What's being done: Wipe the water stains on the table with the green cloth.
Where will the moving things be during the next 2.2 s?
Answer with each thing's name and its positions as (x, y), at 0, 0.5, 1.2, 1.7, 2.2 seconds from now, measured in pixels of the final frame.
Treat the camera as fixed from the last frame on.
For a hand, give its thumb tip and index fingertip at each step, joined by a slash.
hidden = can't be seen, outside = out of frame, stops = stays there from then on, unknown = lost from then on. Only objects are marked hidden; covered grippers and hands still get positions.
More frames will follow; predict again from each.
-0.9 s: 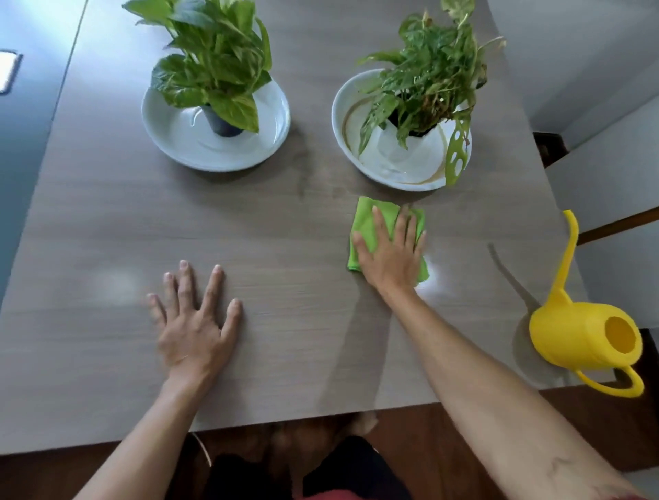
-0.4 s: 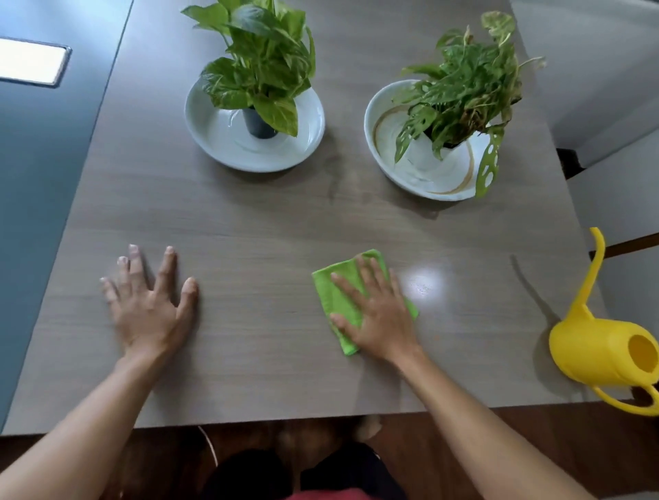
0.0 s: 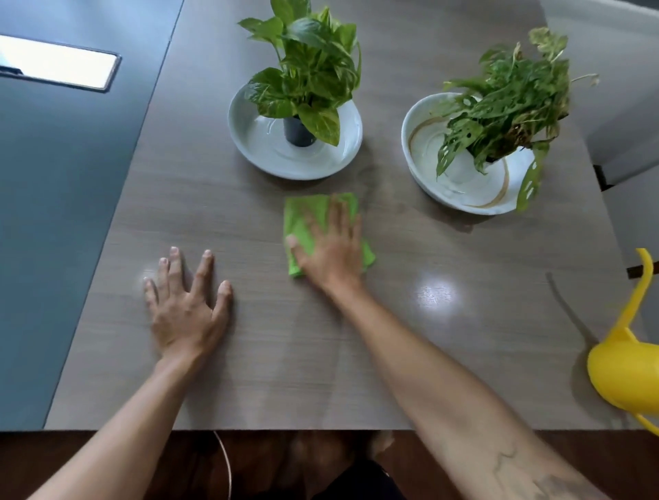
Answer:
green cloth: (325, 234) (368, 269) (196, 340) (192, 152) (145, 278)
left hand: (224, 284)/(206, 256) (114, 296)/(86, 274) (53, 303)/(36, 278) stops
right hand: (294, 240)/(308, 210) (340, 280)/(345, 242) (178, 374)/(154, 336) (161, 163)/(168, 132) (124, 312)/(104, 275)

